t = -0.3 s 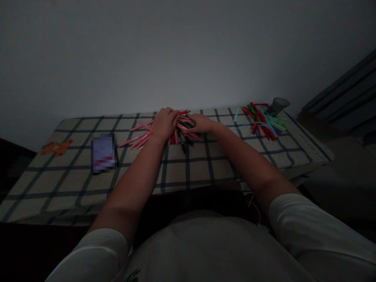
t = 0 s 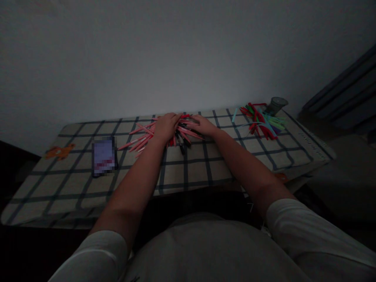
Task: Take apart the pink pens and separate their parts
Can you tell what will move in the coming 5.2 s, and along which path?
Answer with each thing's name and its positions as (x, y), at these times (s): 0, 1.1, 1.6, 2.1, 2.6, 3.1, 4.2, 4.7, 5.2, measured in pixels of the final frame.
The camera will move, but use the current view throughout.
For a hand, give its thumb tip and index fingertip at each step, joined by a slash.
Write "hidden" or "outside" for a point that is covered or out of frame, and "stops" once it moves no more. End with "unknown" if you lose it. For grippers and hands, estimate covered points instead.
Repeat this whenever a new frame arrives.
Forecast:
left hand: (179, 121)/(182, 114) (184, 126)/(185, 122) stops
right hand: (187, 125)/(187, 120) (189, 116)/(194, 126) (189, 118)/(195, 127) (189, 116)/(195, 127) (189, 121)/(192, 126) (189, 122)/(192, 125) (189, 120)/(193, 127) (189, 121)/(190, 124) (190, 123)/(191, 123)

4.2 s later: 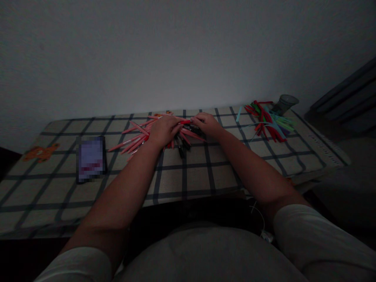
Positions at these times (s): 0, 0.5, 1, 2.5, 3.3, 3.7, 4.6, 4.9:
right hand: (189, 119)/(193, 126) (189, 120)/(190, 123) (189, 122)/(191, 123) (208, 118)/(203, 117) (208, 119)/(204, 117) (204, 111)/(201, 113) (201, 119)/(200, 119) (210, 121)/(208, 122)

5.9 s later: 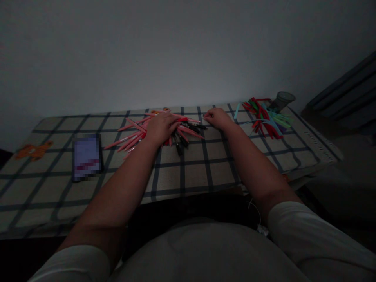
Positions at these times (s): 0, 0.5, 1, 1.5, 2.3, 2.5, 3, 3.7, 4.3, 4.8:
pink pen with red grip: (182, 119) (182, 120) (182, 121) (182, 120) (181, 120) (180, 118) (180, 118) (182, 121) (185, 122) (191, 119)
thin red pen refill: hidden hidden hidden hidden (193, 118) (207, 113) (205, 120) (197, 120) stops
right hand: (206, 119)/(204, 120) (195, 118)/(194, 118) (191, 122)/(192, 123) (191, 121)/(190, 120) (197, 118)/(197, 119) (209, 113)/(210, 114) (213, 122)/(213, 123) (205, 117)/(204, 118) (190, 123)/(189, 122) (192, 122)/(192, 121)

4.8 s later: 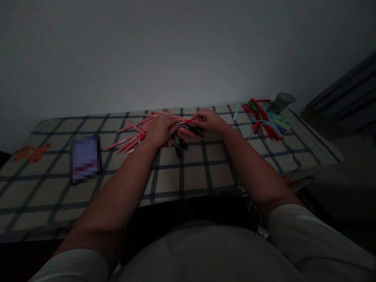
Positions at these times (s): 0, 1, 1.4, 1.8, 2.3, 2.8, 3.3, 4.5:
pink pen with red grip: (191, 121) (209, 122) (206, 123) hidden hidden hidden (207, 124) (209, 124)
left hand: (178, 126)/(181, 121) (177, 120)/(177, 118) stops
right hand: (191, 123)/(192, 122) (207, 126)/(208, 125) (202, 118)/(204, 120) (183, 120)/(183, 119) (187, 121)/(188, 122) (194, 116)/(193, 118) (201, 109)/(202, 110) (213, 123)/(212, 125)

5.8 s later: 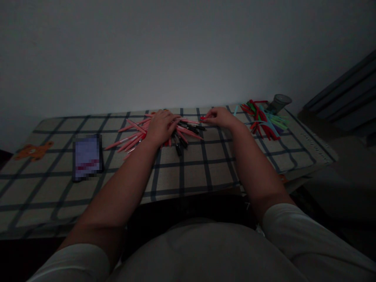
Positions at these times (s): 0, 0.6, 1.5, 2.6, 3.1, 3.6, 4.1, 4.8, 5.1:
pink pen with red grip: (206, 118) (192, 120) (185, 122) (178, 120) stops
right hand: (203, 122)/(205, 121) (191, 123)/(193, 122) (188, 125)/(185, 123) (202, 117)/(199, 117) (209, 125)/(208, 124) (210, 124)/(209, 126) (207, 121)/(208, 124) (199, 120)/(200, 122) (199, 121)/(200, 123)

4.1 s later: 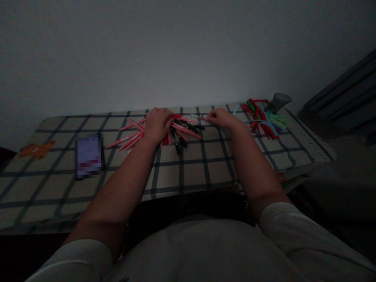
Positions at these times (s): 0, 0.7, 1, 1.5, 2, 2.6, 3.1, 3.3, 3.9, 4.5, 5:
thin red pen refill: (198, 118) (192, 118) (191, 119) (189, 121) (189, 118) hidden hidden hidden hidden hidden hidden
small pen tip: (203, 116) (203, 116) (203, 116) (203, 116) (203, 116) (203, 116) (203, 116) (205, 116) (200, 117) (190, 118) (189, 118)
right hand: (206, 120)/(208, 123) (199, 119)/(200, 121) (199, 120)/(199, 122) (189, 123)/(190, 123) (192, 117)/(194, 119) (187, 121)/(189, 121) (206, 114)/(205, 115) (207, 119)/(205, 119) (201, 119)/(201, 120) (191, 121)/(189, 119) (190, 122)/(189, 121)

